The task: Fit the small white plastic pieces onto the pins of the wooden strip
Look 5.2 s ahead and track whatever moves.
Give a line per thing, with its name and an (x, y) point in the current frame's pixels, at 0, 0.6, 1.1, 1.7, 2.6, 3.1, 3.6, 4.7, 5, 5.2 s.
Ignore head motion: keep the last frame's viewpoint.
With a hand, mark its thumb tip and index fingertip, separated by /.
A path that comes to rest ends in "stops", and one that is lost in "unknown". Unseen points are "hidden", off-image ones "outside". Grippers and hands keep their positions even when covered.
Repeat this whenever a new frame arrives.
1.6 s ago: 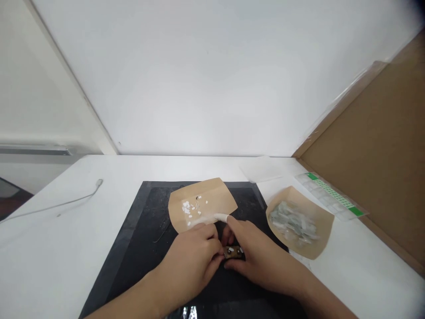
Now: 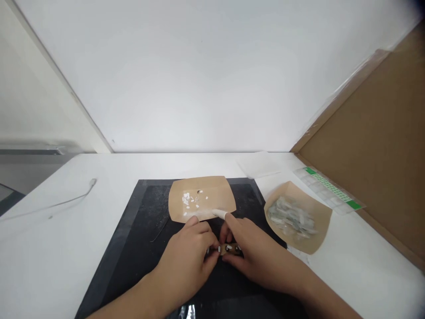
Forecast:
left hand: (214, 249)/(218, 254) (209, 251)/(215, 256) (211, 249)/(217, 257) (203, 237)/(203, 235) (124, 250)/(133, 219) (147, 223)/(144, 216) (137, 225)/(133, 220) (136, 228)/(132, 221) stops
right hand: (230, 255)/(226, 244) (230, 258)/(226, 245) (231, 259)/(226, 245) (231, 260)/(227, 246) (299, 184)/(277, 187) unknown

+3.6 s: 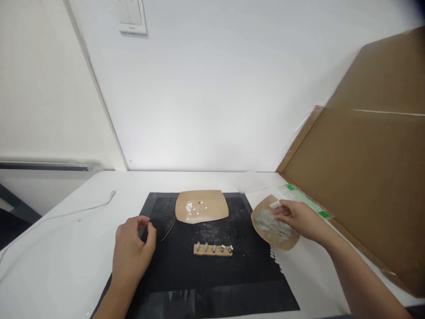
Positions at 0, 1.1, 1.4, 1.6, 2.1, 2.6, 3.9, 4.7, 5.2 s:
right hand: (276, 215)/(278, 214) (276, 206)/(283, 211) (273, 207)/(287, 210) (273, 207)/(285, 211) (271, 205)/(283, 211) (270, 200)/(285, 206) (273, 207)/(283, 209) (274, 204)/(284, 209) (272, 202)/(284, 207)

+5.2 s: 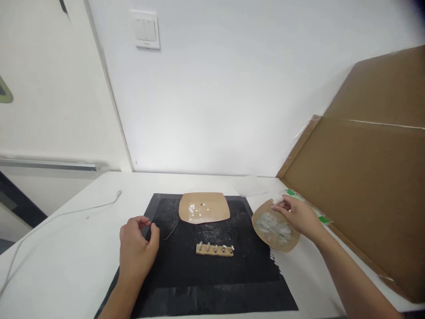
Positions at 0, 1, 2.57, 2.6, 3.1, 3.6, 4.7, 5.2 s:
small translucent plastic nail tip: hidden (256, 203) (267, 198) (265, 195) (215, 208) (215, 216) (225, 204) (223, 208)
left hand: (155, 223)/(147, 222) (199, 229)/(202, 221) (217, 219)/(219, 217) (217, 219)/(219, 217) (209, 215)/(216, 209) (213, 218)/(217, 216) (198, 210)/(206, 205) (168, 222)/(166, 220)
right hand: (273, 205)/(283, 210) (256, 200)/(261, 205) (268, 195)/(275, 206) (266, 193)/(272, 204) (217, 209)/(212, 212) (212, 222)/(212, 221) (225, 206)/(225, 209) (225, 208)/(227, 213)

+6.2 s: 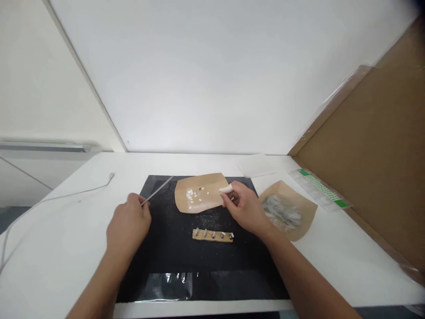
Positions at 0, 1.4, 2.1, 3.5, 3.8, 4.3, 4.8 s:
black nail file: (153, 194) (206, 185) (207, 184) (202, 186) (200, 184) (200, 183) (197, 182)
small translucent plastic nail tip: (221, 193) (217, 186) (214, 187) (212, 190) (207, 191) (211, 185) (207, 187)
left hand: (145, 201)/(142, 203) (207, 198)/(208, 211) (205, 197)/(209, 202) (204, 195)/(208, 204) (202, 194)/(207, 202) (201, 193)/(205, 203) (199, 193)/(202, 203)
right hand: (222, 193)/(228, 200) (225, 186)/(229, 198) (218, 188)/(222, 197) (215, 189)/(219, 200) (213, 190)/(216, 202) (216, 186)/(218, 197) (213, 187)/(215, 198)

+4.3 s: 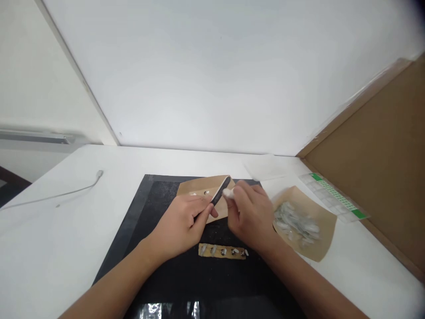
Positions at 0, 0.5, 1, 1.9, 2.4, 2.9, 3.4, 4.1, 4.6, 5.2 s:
black nail file: (216, 198) (213, 197) (214, 197) (212, 194) (212, 197) (216, 195) (217, 194) (204, 186) (199, 186) (202, 188)
small translucent plastic nail tip: (223, 195) (218, 197) (216, 202) (219, 193) (217, 198) (222, 194) (227, 195) (224, 200) (221, 203) (223, 206)
left hand: (212, 206)/(217, 218) (210, 205)/(213, 217) (211, 204)/(210, 220) (210, 202)/(209, 218) (210, 204)/(209, 219) (211, 204)/(211, 218) (213, 202)/(221, 209) (207, 198)/(209, 189) (219, 202)/(219, 210) (221, 207)/(222, 205)
right hand: (230, 196)/(233, 211) (226, 197)/(229, 212) (226, 199)/(227, 212) (227, 197)/(227, 211) (227, 197)/(228, 210) (229, 192)/(232, 207) (227, 195)/(228, 200) (224, 200)/(226, 203) (223, 203)/(227, 209) (230, 206)/(232, 211)

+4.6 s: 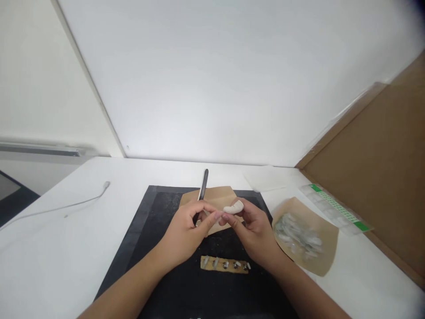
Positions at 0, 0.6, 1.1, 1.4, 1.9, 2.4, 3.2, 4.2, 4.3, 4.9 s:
black nail file: (201, 196) (204, 198) (204, 198) (203, 196) (200, 195) (202, 197) (207, 198) (221, 214) stops
small translucent plastic nail tip: (222, 213) (223, 216) (223, 218) (224, 217) (226, 213) (221, 215) (225, 222) (223, 217) (223, 217) (225, 213)
left hand: (220, 212)/(220, 220) (221, 216)/(223, 215) (219, 217)/(221, 219) (219, 218)/(221, 219) (213, 209)/(216, 212) (218, 212)/(218, 216) (224, 219)/(221, 225) (219, 221)/(225, 209) (221, 219)/(226, 214) (221, 216)/(230, 214)
right hand: (224, 213)/(227, 219) (230, 215)/(232, 221) (226, 217)/(227, 225) (227, 217)/(229, 223) (227, 215)/(229, 216) (226, 215)/(228, 218) (226, 225)/(227, 222) (229, 217)/(229, 223) (229, 217)/(230, 224) (230, 214)/(233, 221)

